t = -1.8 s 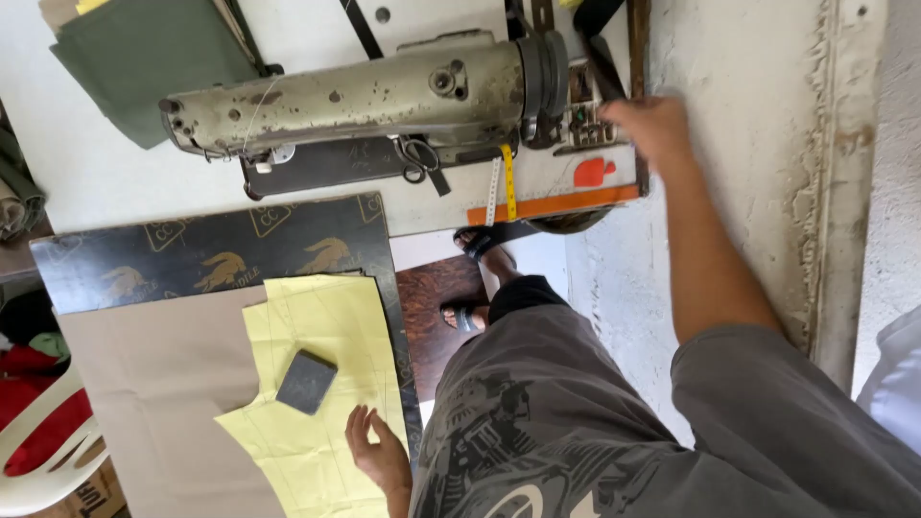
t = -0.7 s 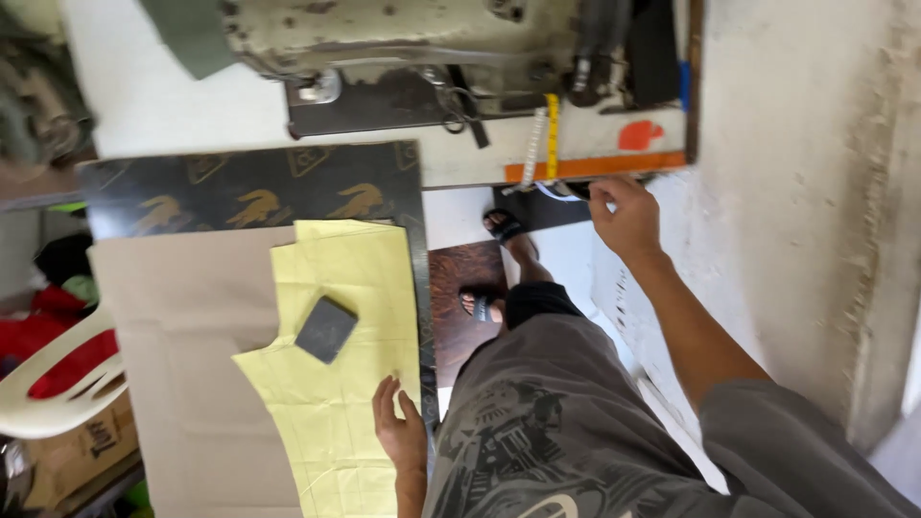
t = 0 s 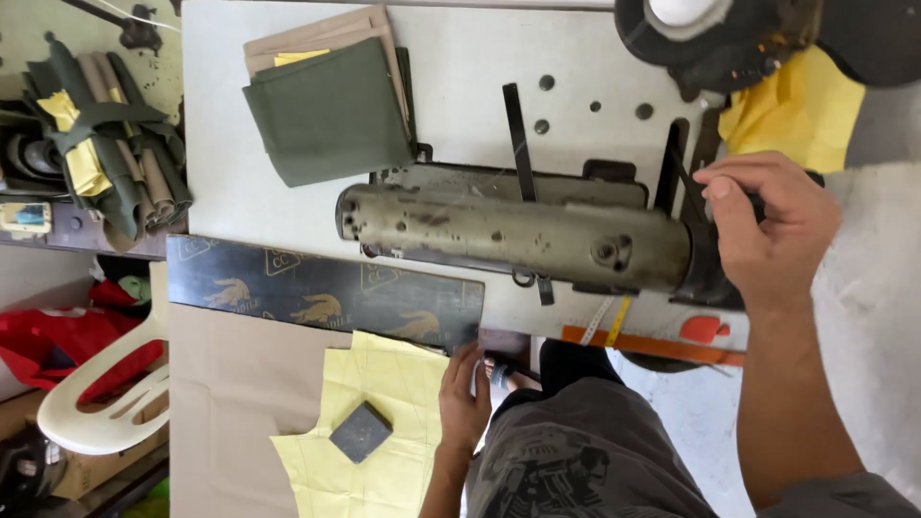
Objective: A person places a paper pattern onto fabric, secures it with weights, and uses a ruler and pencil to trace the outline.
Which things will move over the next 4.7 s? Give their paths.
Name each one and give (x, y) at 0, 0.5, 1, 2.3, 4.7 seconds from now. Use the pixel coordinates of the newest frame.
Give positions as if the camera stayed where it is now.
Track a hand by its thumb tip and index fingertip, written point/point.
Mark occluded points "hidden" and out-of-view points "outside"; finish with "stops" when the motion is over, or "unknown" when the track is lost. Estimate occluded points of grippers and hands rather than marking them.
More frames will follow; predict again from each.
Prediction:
folded green and tan fabric stack: (328, 104) (328, 104) (326, 112) hidden (298, 144)
left hand: (478, 367)/(482, 352) (451, 280)/(456, 291) (293, 171)/(309, 178) (478, 405)/(487, 392) (359, 424)/(331, 409)
right hand: (716, 178)/(699, 180) (577, 174)/(572, 158) (558, 105)/(546, 101) (676, 381)/(664, 374) unknown

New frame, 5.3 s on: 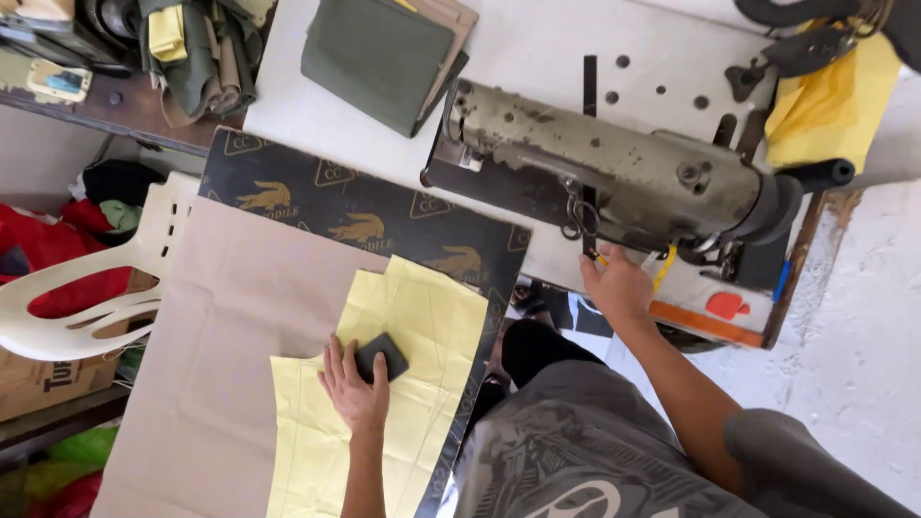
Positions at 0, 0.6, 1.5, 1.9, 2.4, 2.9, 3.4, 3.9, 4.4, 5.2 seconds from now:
black metal ruler: (590, 165) (592, 210) (459, 305) (415, 317) (421, 300) (415, 289) stops
orange pencil: (602, 260) (604, 295) (565, 345) (543, 279) (446, 241) (414, 256) (374, 258) (346, 240) (382, 258) (403, 259)
left hand: (379, 358)/(354, 343) (584, 266)/(582, 231) (430, 375)/(407, 359) (423, 317)/(368, 301) (435, 297)/(378, 288) (435, 287)/(379, 275) (432, 288)/(376, 277) (434, 288)/(376, 276) (440, 290)/(379, 276) (442, 288)/(378, 277)
right hand: (583, 260)/(602, 256) (585, 292)/(604, 297) (552, 364)/(568, 365) (529, 273)/(533, 283) (439, 241)/(435, 245) (406, 260)/(403, 262) (365, 263)/(365, 269) (339, 244)/(337, 244) (376, 262)/(374, 266) (398, 265)/(397, 271)

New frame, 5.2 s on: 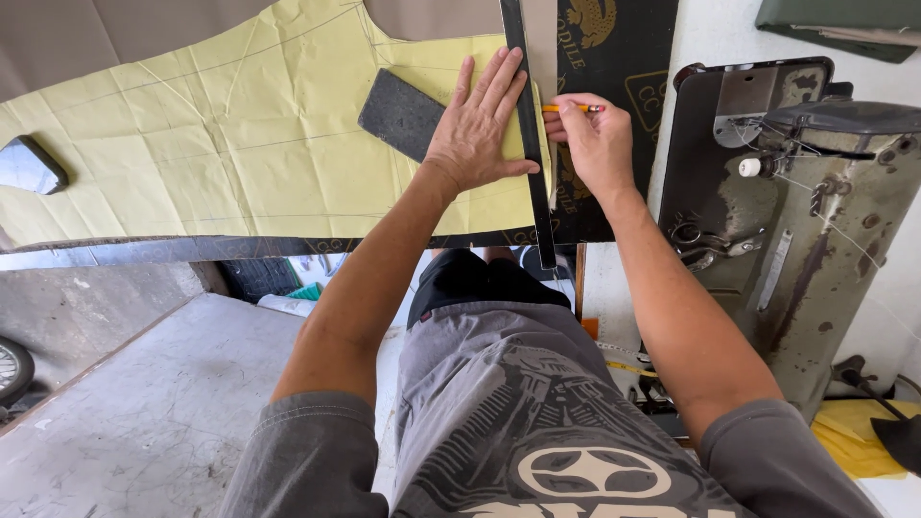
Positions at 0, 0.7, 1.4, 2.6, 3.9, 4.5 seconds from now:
black metal ruler: (530, 132) (531, 136) (531, 128) (534, 86) (535, 87) (542, 108)
orange pencil: (571, 108) (572, 69) hidden hidden hidden outside
left hand: (544, 172)/(525, 71) (544, 171)/(529, 70) (547, 153)/(531, 54) (551, 129)/(527, 57) (551, 127)/(523, 61) (547, 132)/(530, 52)
right hand: (562, 106)/(549, 103) (558, 70)/(545, 76) outside outside unknown

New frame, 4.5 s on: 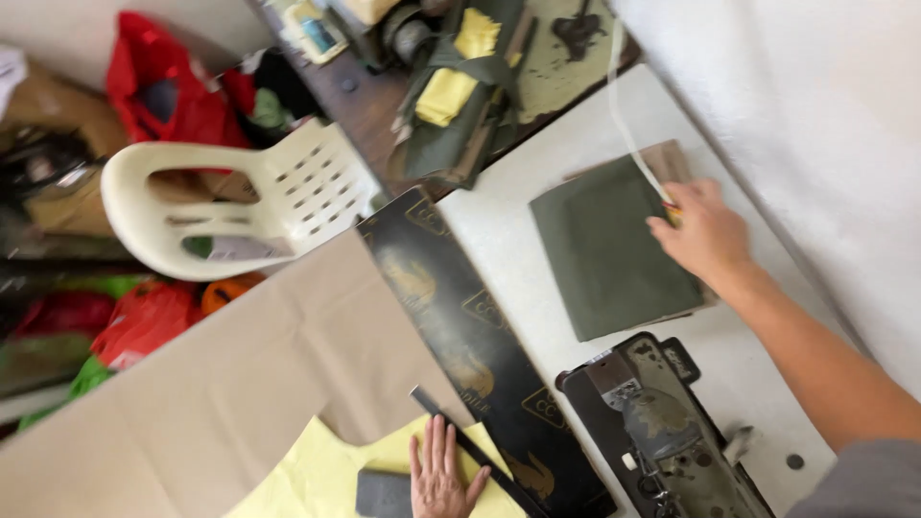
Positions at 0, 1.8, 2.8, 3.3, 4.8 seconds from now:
black metal ruler: (478, 453) (442, 480) (403, 491) (345, 503) (339, 504)
orange pencil: (672, 214) hidden (526, 469) (431, 413) (362, 443)
left hand: (492, 465)/(450, 424) (488, 457)/(453, 417) outside/(385, 496) (418, 461)/(364, 452) (415, 427)/(362, 449)
right hand: (654, 224)/(667, 191) (574, 113)/(578, 131) (512, 471)/(508, 460) (435, 434)/(415, 417) (359, 452)/(359, 452)

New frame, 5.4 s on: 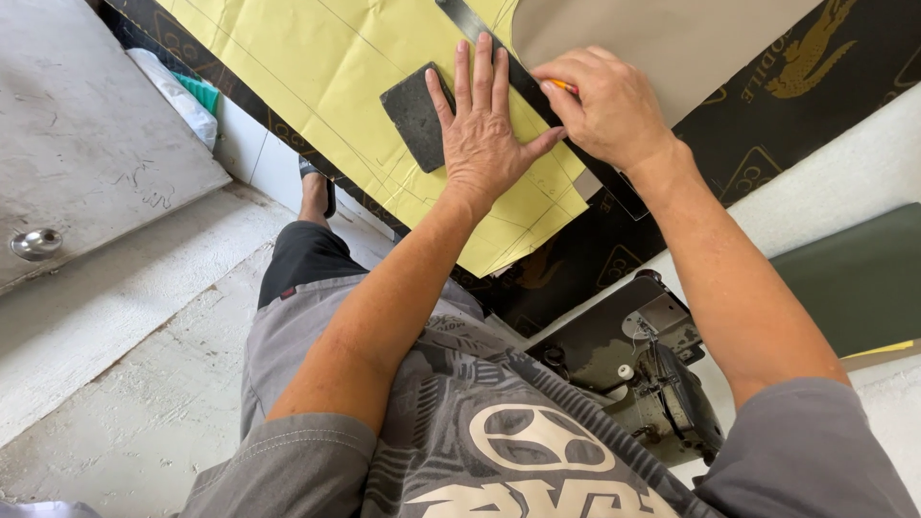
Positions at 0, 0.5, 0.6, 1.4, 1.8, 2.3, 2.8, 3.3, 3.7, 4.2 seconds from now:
black metal ruler: (540, 101) (528, 99) (523, 102) (512, 75) (512, 75) (512, 75) (512, 75) (512, 75) (495, 59) outside
orange pencil: (563, 85) (648, 90) (601, 23) outside outside (544, 14) (546, 12) (550, 36) (573, 0) (508, 0)
left hand: (569, 129)/(501, 48) (534, 80)/(501, 42) (484, 43)/(501, 16) (507, 2)/outside outside outside outside outside (479, 28)/outside outside
right hand: (552, 88)/(539, 78) (642, 89)/(628, 82) (594, 20)/(576, 18) outside outside (539, 7)/(522, 13) (536, 6)/(521, 13) (546, 33)/(526, 45) outside outside

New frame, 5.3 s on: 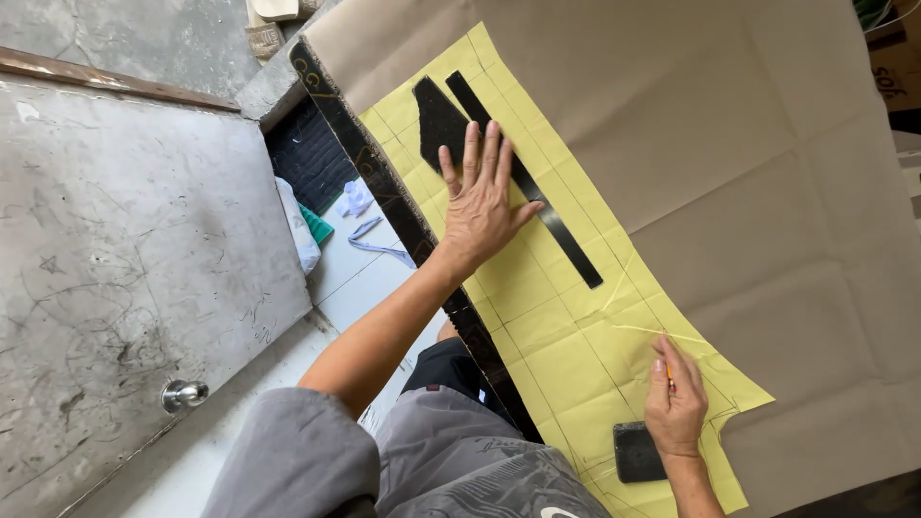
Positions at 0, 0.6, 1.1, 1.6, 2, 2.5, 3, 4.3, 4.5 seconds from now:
black metal ruler: (524, 180) (494, 101) (477, 84) (473, 83) (492, 81) (511, 95) (592, 196) (733, 382) (748, 387)
orange pencil: (669, 373) (590, 109) (518, 70) (501, 48) (529, 78) (588, 153) (587, 138) (680, 278) (689, 280)
left hand: (549, 203)/(507, 131) (524, 149)/(479, 66) (510, 155)/(478, 66) (510, 158)/(478, 66) (532, 140)/(479, 64) (534, 143)/(483, 67) (596, 226)/(546, 162) (670, 341)/(634, 283) (672, 341)/(641, 286)
right hand: (661, 360)/(663, 336) (594, 115)/(588, 104) (514, 67)/(508, 61) (502, 45)/(495, 39) (526, 76)/(519, 72) (580, 150)/(572, 145) (575, 134)/(569, 142) (676, 275)/(668, 277) (682, 281)/(674, 284)

